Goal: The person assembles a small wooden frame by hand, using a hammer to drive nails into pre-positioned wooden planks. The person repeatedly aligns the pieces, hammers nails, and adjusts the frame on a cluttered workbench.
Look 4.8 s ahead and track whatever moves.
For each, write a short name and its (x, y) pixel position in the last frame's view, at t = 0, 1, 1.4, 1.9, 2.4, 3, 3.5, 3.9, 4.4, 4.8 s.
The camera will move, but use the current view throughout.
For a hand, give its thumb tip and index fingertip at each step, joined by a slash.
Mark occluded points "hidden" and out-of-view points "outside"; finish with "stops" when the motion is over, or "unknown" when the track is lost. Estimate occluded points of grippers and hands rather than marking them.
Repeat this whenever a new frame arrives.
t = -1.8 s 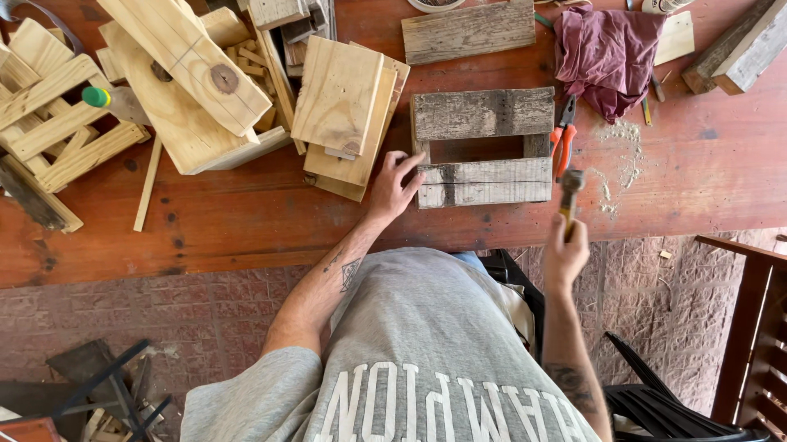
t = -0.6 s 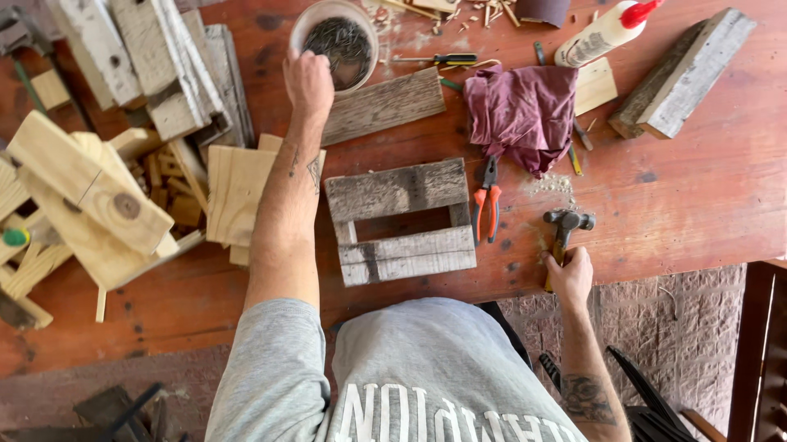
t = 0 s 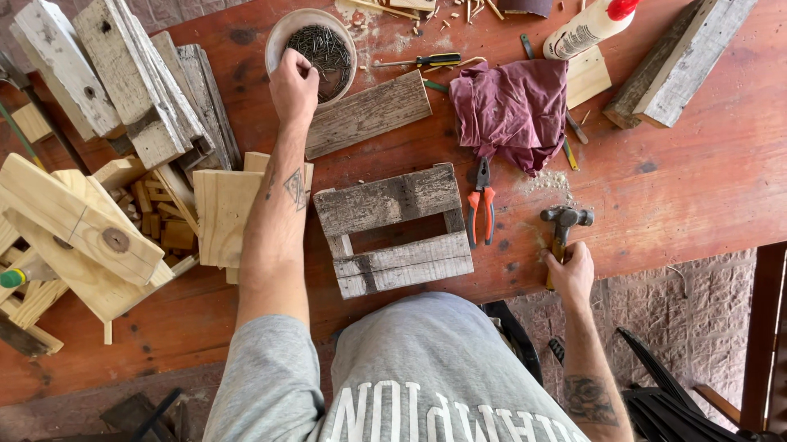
ball-peen hammer with yellow handle: (561, 235) (560, 232) (565, 236) (544, 236) (543, 244) (543, 244) (543, 244) (543, 244) (550, 236) (517, 281)
small metal nail: (307, 69) (465, 259) (468, 259) (461, 261) hidden hidden hidden (466, 264) (467, 259) (466, 258)
left hand: (310, 72)/(308, 73) (463, 263)/(461, 262) (465, 261)/(463, 260) (460, 263)/(456, 261) (424, 232)/(423, 228) (420, 228)/(422, 220) (426, 236)/(428, 233) (462, 264)/(464, 263) stops
right hand: (544, 252)/(564, 257) (540, 248)/(564, 248) (552, 248)/(564, 253) (536, 256)/(552, 246) (455, 270)/(474, 261) (454, 264)/(474, 257) (459, 271)/(472, 260) (547, 253)/(560, 248) (546, 247)/(557, 249) (523, 284)/(525, 301)

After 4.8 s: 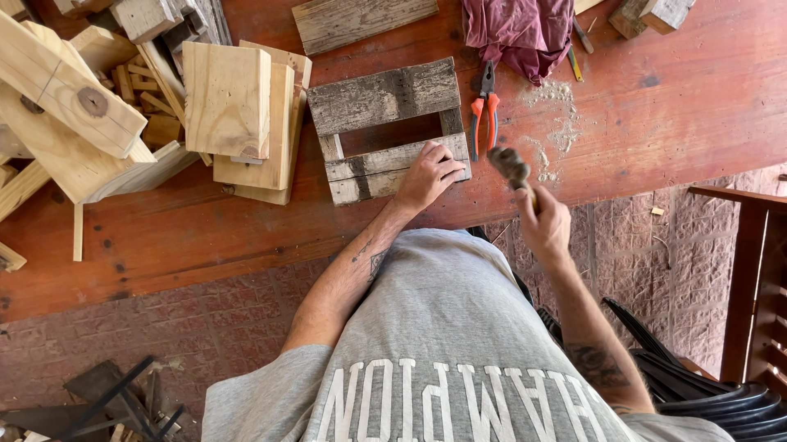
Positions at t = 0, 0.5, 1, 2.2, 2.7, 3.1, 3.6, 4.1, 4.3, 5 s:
ball-peen hammer with yellow handle: (518, 180) (489, 187) (488, 189) (483, 193) (492, 184) (508, 197) (485, 199) (486, 184) stops
left hand: (460, 171)/(461, 170) (457, 170)/(456, 172) (457, 170)/(457, 171) (432, 190)/(430, 135) stops
right hand: (523, 190)/(524, 212) (493, 196)/(506, 216) (492, 199)/(506, 217) (486, 204)/(501, 218) (492, 200)/(500, 216) (485, 202)/(486, 214) (482, 207)/(484, 213) (486, 195)/(485, 211) (484, 204)/(488, 216) (488, 202)/(491, 217)

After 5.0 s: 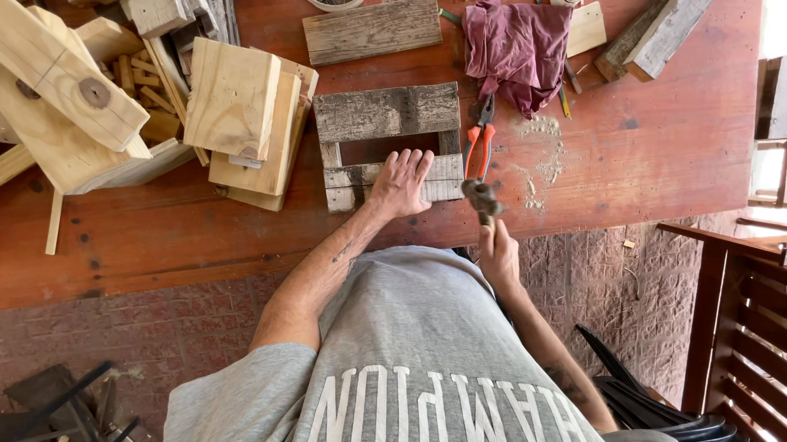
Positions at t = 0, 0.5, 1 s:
ball-peen hammer with yellow handle: (484, 211) (482, 208) (552, 192)
right hand: (484, 224)/(485, 239) (486, 218)/(487, 232) (542, 202)/(559, 206)

